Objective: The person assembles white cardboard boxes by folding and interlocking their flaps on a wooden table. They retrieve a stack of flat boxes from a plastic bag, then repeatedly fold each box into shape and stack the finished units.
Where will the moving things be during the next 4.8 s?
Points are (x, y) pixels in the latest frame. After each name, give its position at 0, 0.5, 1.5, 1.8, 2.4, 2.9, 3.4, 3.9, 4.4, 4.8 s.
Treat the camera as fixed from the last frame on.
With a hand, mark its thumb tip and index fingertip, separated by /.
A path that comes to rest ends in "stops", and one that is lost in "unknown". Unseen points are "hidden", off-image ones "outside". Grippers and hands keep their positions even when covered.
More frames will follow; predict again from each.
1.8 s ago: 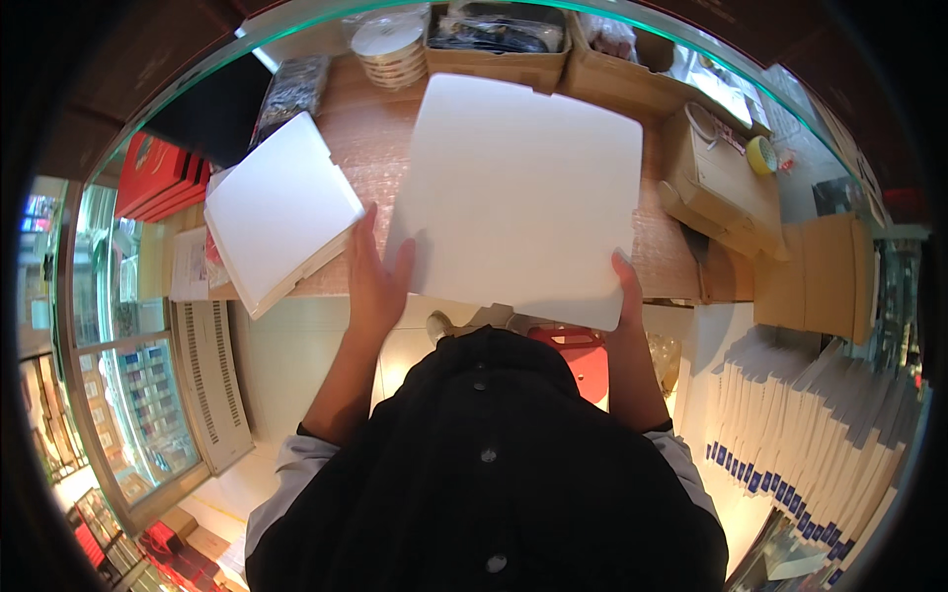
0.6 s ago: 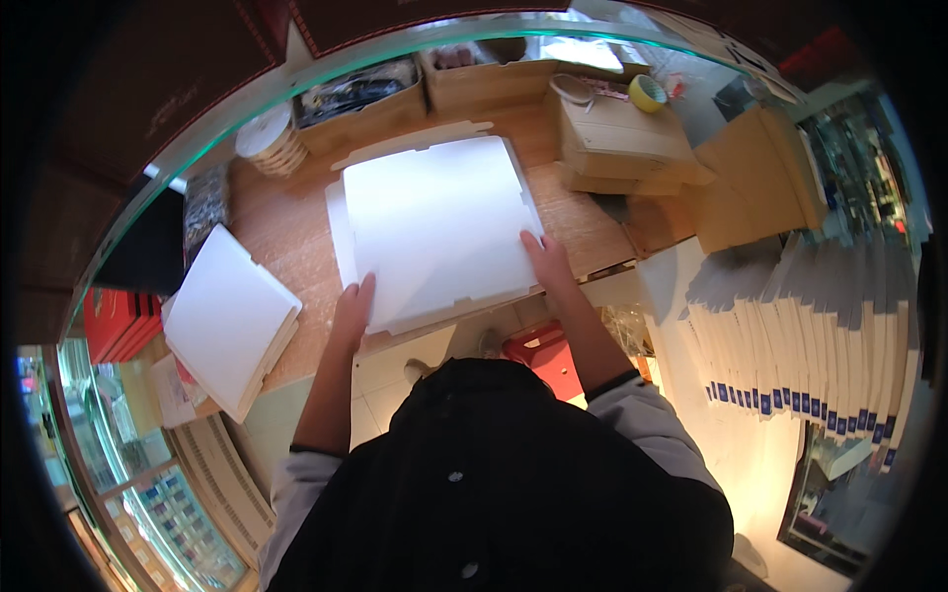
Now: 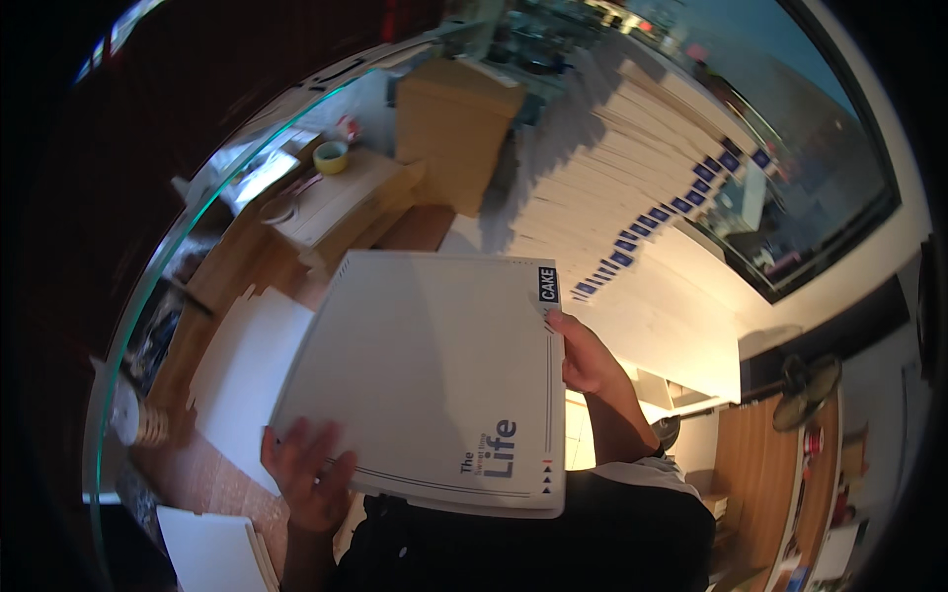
assembled white cake box with printed lettering: (430, 382) (737, 64) hidden hidden hidden hidden hidden hidden hidden hidden
white die-cut cardboard box blank: (249, 377) (249, 377) (249, 377) (256, 413) (243, 438) (239, 436) (239, 435) (240, 417) (235, 408) (230, 412)
left hand: (331, 461)/(323, 441) (333, 446)/(323, 423) (324, 474)/(300, 461) (339, 486)/(310, 473) (321, 489)/(309, 482) (315, 470)/(312, 471) (321, 459)/(317, 462) (305, 450)/(289, 453) (297, 459)/(301, 472) (307, 444)/(299, 442)
right hand: (562, 304)/(522, 313) (801, 129)/(774, 114) (456, 231)/(448, 237) (362, 422)/(340, 415) (345, 425)/(340, 421) (329, 413)/(325, 404) (329, 434)/(325, 434) (318, 396)/(318, 387) (330, 382)/(343, 380) (321, 359)/(335, 357)

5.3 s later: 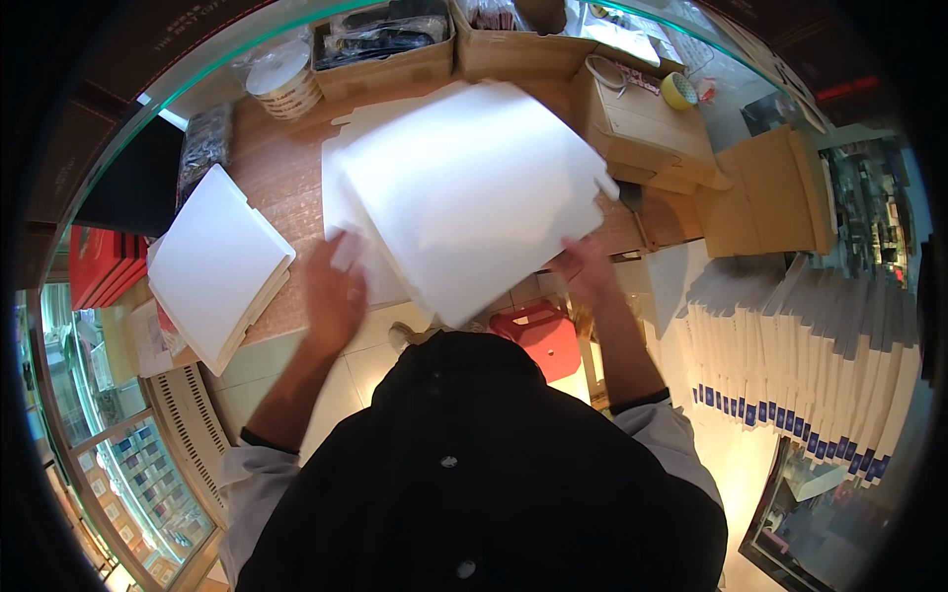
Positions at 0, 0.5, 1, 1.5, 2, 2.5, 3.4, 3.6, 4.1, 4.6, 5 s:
white die-cut cardboard box blank: (471, 192) (433, 196) (438, 180) (437, 178) (434, 171) (436, 181) (458, 209) (441, 202) (430, 185) stops
left hand: (388, 290)/(384, 260) (406, 305)/(401, 297) (399, 274)/(401, 263) (411, 274)/(408, 271) (403, 256)/(394, 247) (391, 253)/(382, 262) (426, 311)/(432, 282) (412, 299)/(418, 282) (401, 273)/(393, 261) (408, 276)/(406, 271) (409, 275)/(408, 270)
right hand: (565, 233)/(554, 220) (486, 288)/(492, 278) (483, 251)/(488, 241) (448, 267)/(449, 264) (463, 235)/(472, 223) (488, 232)/(498, 243) (546, 258)/(532, 249) (492, 289)/(489, 290) (485, 254)/(482, 244) (459, 263)/(461, 255) (451, 265)/(455, 259)

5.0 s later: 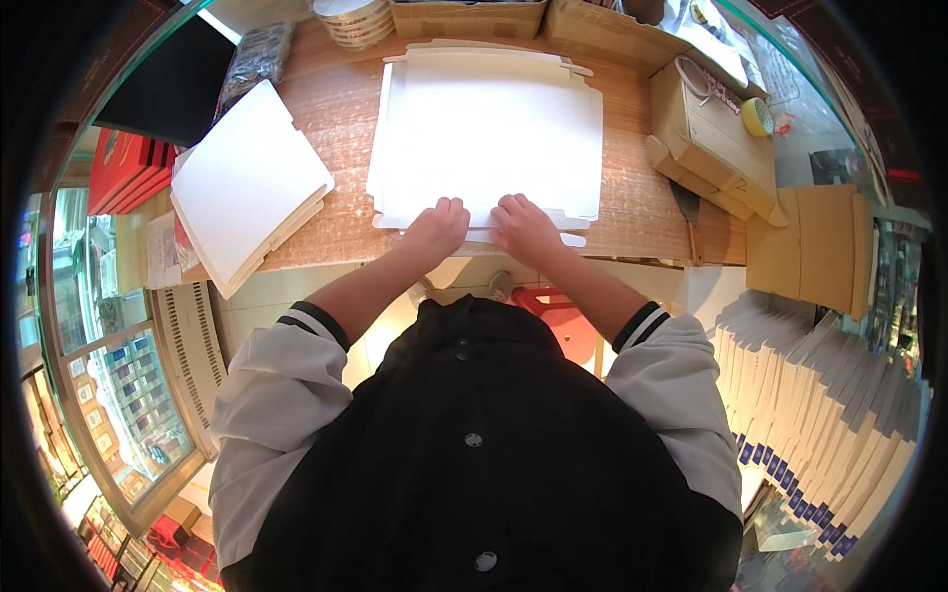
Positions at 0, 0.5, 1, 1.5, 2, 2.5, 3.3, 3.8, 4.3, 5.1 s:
white die-cut cardboard box blank: (492, 138) (490, 135) (492, 134) (493, 130) (536, 179) (496, 142) stops
left hand: (450, 229)/(450, 224) (442, 213)/(426, 206) (469, 202)/(458, 205) (439, 199)/(431, 192) (440, 216)/(459, 199) (451, 243)/(455, 226) (449, 228)/(448, 221) (456, 219)/(446, 215) (459, 207)/(456, 206) (464, 204)/(459, 190)
right hand: (497, 229)/(502, 224) (524, 215)/(533, 212) (481, 204)/(491, 210) (563, 179)/(560, 196) (663, 202)/(642, 195) (536, 249)/(532, 246) (516, 223)/(521, 217) (508, 221)/(511, 220) (506, 203)/(520, 193) (586, 200)/(586, 197)

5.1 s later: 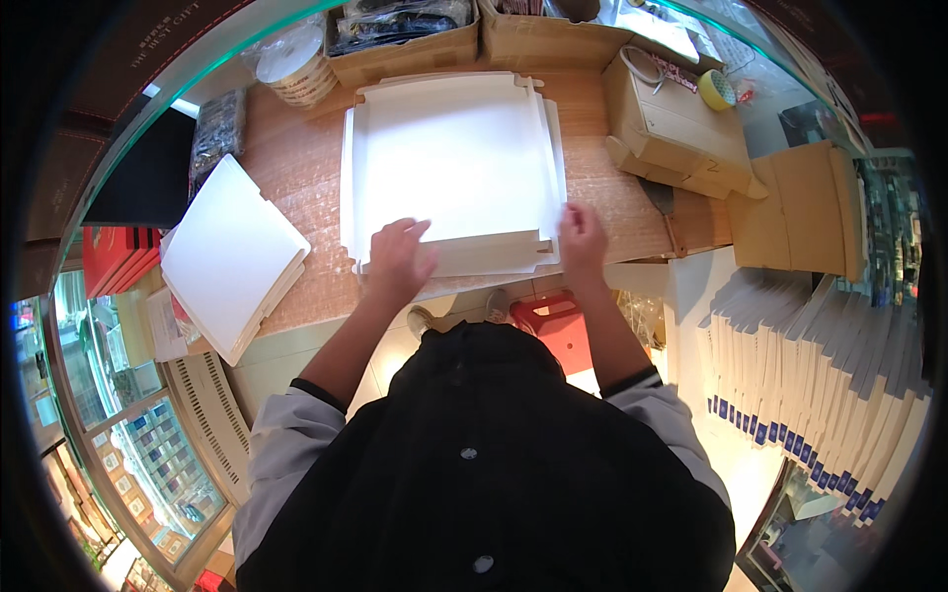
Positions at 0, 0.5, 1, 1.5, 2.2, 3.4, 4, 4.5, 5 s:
white die-cut cardboard box blank: (452, 170) (456, 178) (445, 186) (449, 202) (462, 198) (453, 195) (483, 194) (462, 187) (434, 194)
left hand: (434, 244)/(425, 232) (428, 256)/(428, 243) (430, 270)/(433, 260) (355, 278)/(350, 261) (378, 290)/(379, 283) (406, 291)/(393, 289) (442, 312)/(450, 298) (419, 279)/(417, 276) (429, 290)/(436, 292)
right hand: (553, 215)/(554, 211) (554, 246)/(546, 235) (540, 267)/(538, 260) (576, 267)/(579, 259) (580, 269)/(574, 262) (538, 268)/(534, 265) (505, 290)/(504, 287) (501, 281)/(504, 278) (493, 309)/(486, 299)

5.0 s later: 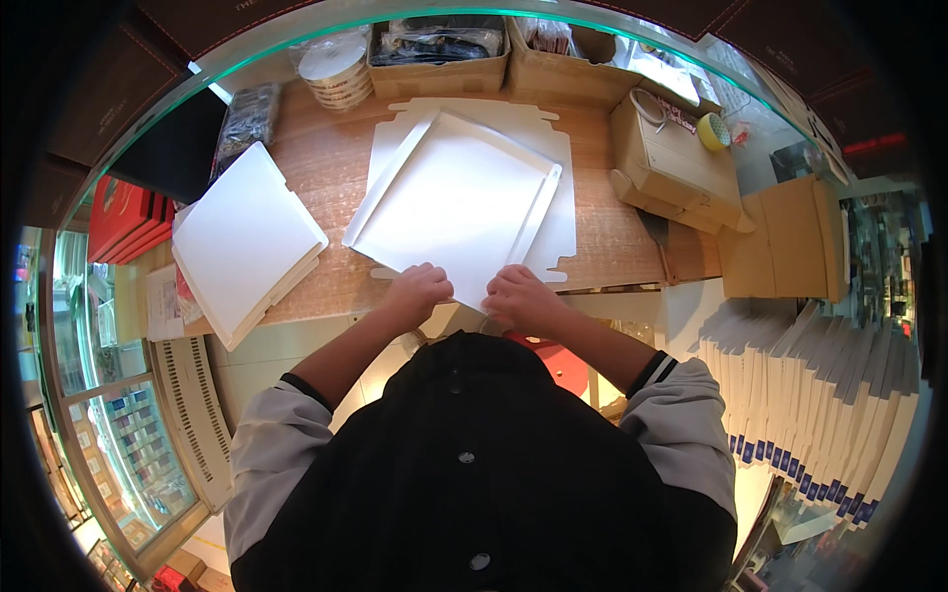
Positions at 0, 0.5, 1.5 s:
white die-cut cardboard box blank: (453, 207) (488, 235) (459, 224)
left hand: (439, 297)/(445, 299) (374, 241)/(373, 226) (386, 282)/(384, 272)
right hand: (497, 320)/(492, 309) (557, 237)/(563, 216) (543, 266)/(546, 260)

